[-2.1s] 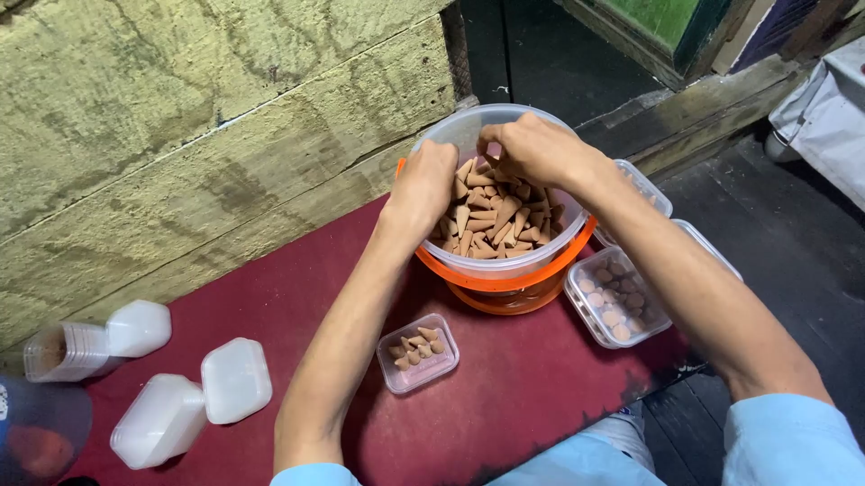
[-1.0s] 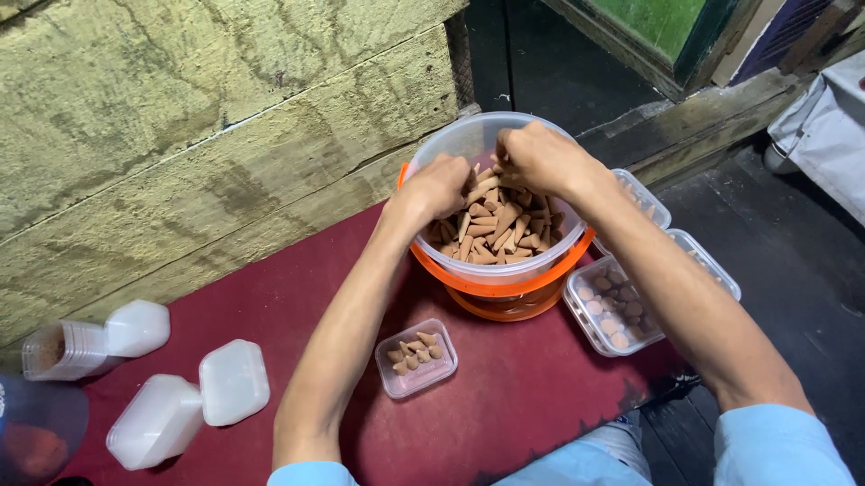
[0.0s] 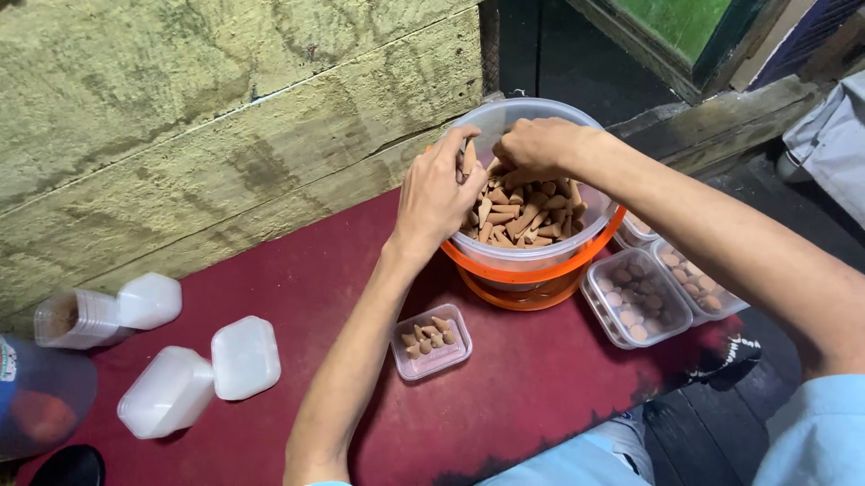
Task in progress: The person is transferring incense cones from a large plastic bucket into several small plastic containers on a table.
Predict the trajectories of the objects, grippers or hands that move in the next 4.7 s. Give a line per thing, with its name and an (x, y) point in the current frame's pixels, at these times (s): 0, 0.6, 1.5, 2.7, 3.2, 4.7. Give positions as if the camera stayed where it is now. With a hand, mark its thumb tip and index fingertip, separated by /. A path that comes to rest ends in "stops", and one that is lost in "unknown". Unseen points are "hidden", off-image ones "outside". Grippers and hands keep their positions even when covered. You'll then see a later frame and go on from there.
tan incense cone: (469, 157) (482, 151) (461, 246) hidden hidden hidden
tan incense cone: hidden (525, 149) (512, 241) hidden hidden hidden
left hand: (477, 168)/(479, 133) (486, 165)/(461, 120) (468, 265)/(460, 228) (410, 360)/(401, 363) (414, 364)/(406, 361) (403, 365)/(402, 359)
right hand: (504, 184)/(516, 166) (525, 166)/(528, 146) (519, 251)/(512, 223) (432, 356)/(434, 357) (437, 361)/(438, 358) (433, 360)/(443, 364)

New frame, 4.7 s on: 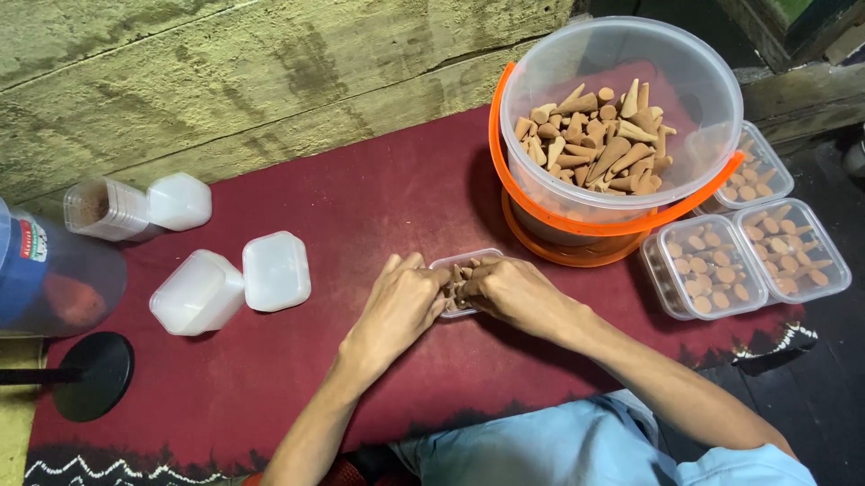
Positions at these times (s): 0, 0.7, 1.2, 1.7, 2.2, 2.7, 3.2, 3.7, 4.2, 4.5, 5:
left hand: (441, 301)/(441, 296) (441, 300)/(441, 295) (437, 294)/(437, 289) (507, 171)/(503, 153) (545, 91)/(549, 106) (536, 119)/(538, 127) (537, 91)/(542, 103) (527, 86)/(535, 95) (525, 91)/(529, 99) (525, 100)/(530, 106) (561, 91)/(564, 96)
right hand: (472, 301)/(483, 306) (462, 294)/(472, 302) (481, 295)/(487, 297) (624, 143)/(636, 132) (581, 99)/(585, 92) (594, 88)/(599, 98) (605, 95)/(603, 114) (598, 118)/(587, 121) (580, 106)/(582, 95) (609, 82)/(604, 75) (655, 89)/(653, 88)

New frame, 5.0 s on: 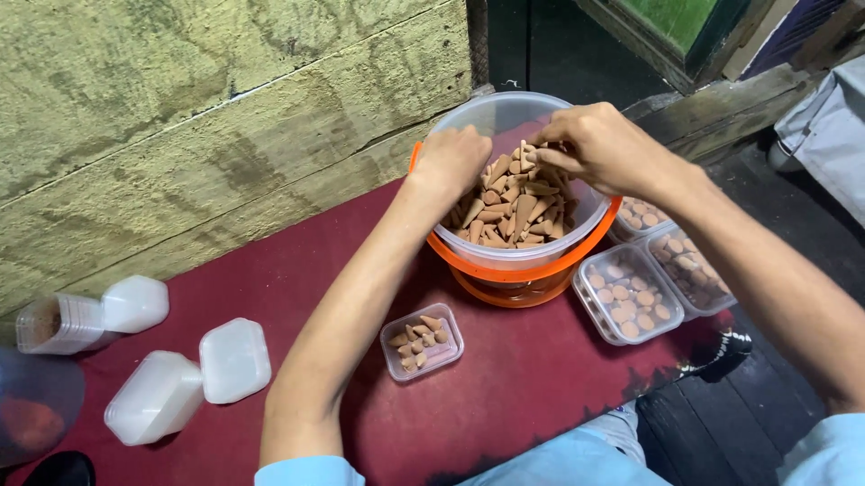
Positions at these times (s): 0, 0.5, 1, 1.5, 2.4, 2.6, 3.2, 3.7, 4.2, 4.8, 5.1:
tan incense cone: (526, 153) (535, 145) (534, 148) (546, 145) (550, 157) (550, 153) (537, 155) (538, 175) (501, 296) (435, 343) hidden
tan incense cone: hidden hidden hidden hidden hidden hidden (496, 197) (495, 197) (427, 309) (421, 359) hidden
left hand: (472, 157)/(476, 160) (477, 180)/(483, 164) (496, 208)/(499, 183) (500, 165)/(488, 163) (520, 156)/(510, 149) (513, 153)/(507, 166) (507, 212)/(494, 197) (498, 212)/(502, 193) (438, 324)/(432, 303) (423, 355)/(431, 350) (419, 358)/(422, 359)
right hand: (533, 155)/(534, 153) (531, 145)/(523, 130) (531, 150)/(526, 112) (544, 147)/(547, 131) (553, 163)/(557, 147) (550, 157)/(552, 143) (532, 155)/(542, 136) (550, 171)/(542, 143) (497, 308)/(496, 288) (442, 345)/(438, 338) (450, 353)/(449, 347)

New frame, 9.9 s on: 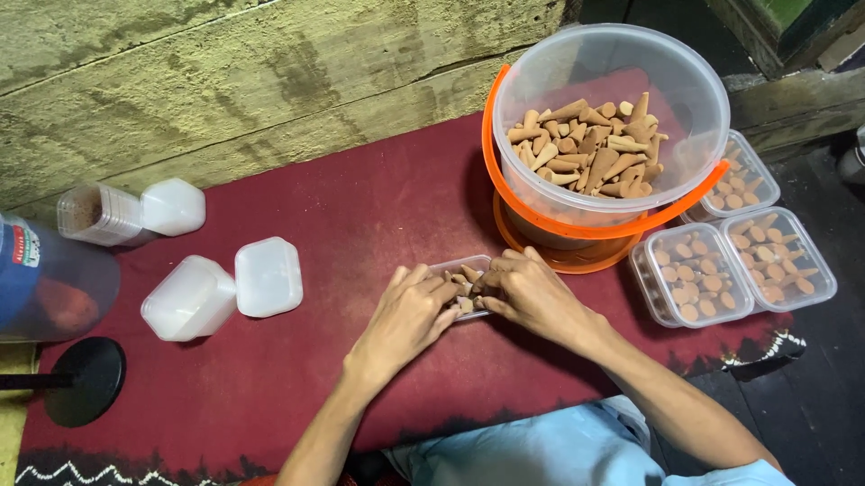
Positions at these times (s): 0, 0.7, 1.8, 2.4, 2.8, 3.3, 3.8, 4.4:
left hand: (460, 311)/(452, 307) (452, 301)/(451, 302) (536, 110)/(543, 105) (549, 163)/(567, 129) (530, 101)/(540, 97) (526, 115)/(531, 115) (522, 175)/(532, 144) (563, 144)/(557, 128)
right hand: (482, 306)/(494, 299) (487, 291)/(488, 287) (594, 120)/(602, 119) (608, 137)/(606, 122) (580, 196)/(569, 183) (584, 190)/(581, 197) (607, 132)/(620, 130) (610, 110)/(606, 116)

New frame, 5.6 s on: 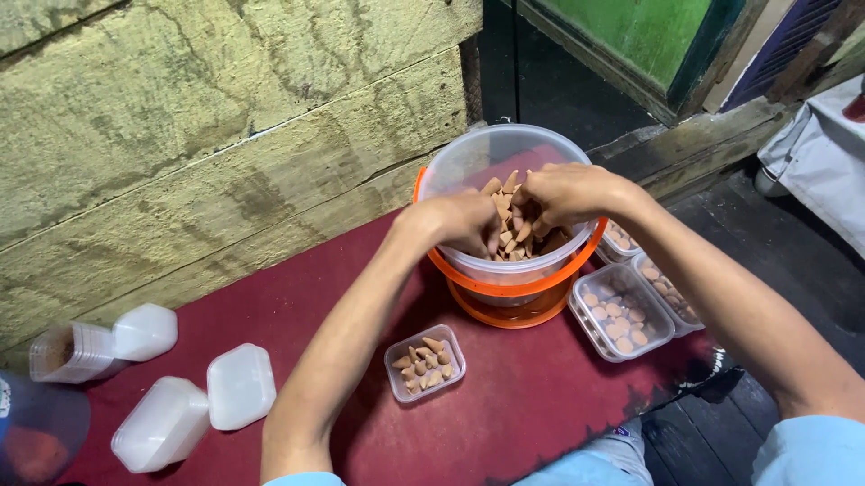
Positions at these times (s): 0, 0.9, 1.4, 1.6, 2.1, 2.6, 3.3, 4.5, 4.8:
tan incense cone: hidden hidden hidden hidden hidden hidden (513, 183) (467, 334) (433, 351)
tan incense cone: hidden hidden hidden hidden hidden hidden hidden (398, 328) (385, 355)
left hand: (486, 263)/(492, 253) (504, 266)/(516, 221) (501, 263)/(519, 239) (499, 261)/(519, 246) (498, 267)/(511, 251) (494, 254)/(516, 255) (477, 223)/(487, 213) (395, 336)/(399, 315) (385, 366)/(390, 346)
right hand: (539, 235)/(532, 221) (540, 228)/(538, 206) (535, 231)/(537, 209) (532, 228)/(535, 207) (533, 231)/(536, 210) (533, 233)/(538, 211) (516, 191)/(513, 177) (476, 337)/(458, 315) (438, 355)/(431, 340)

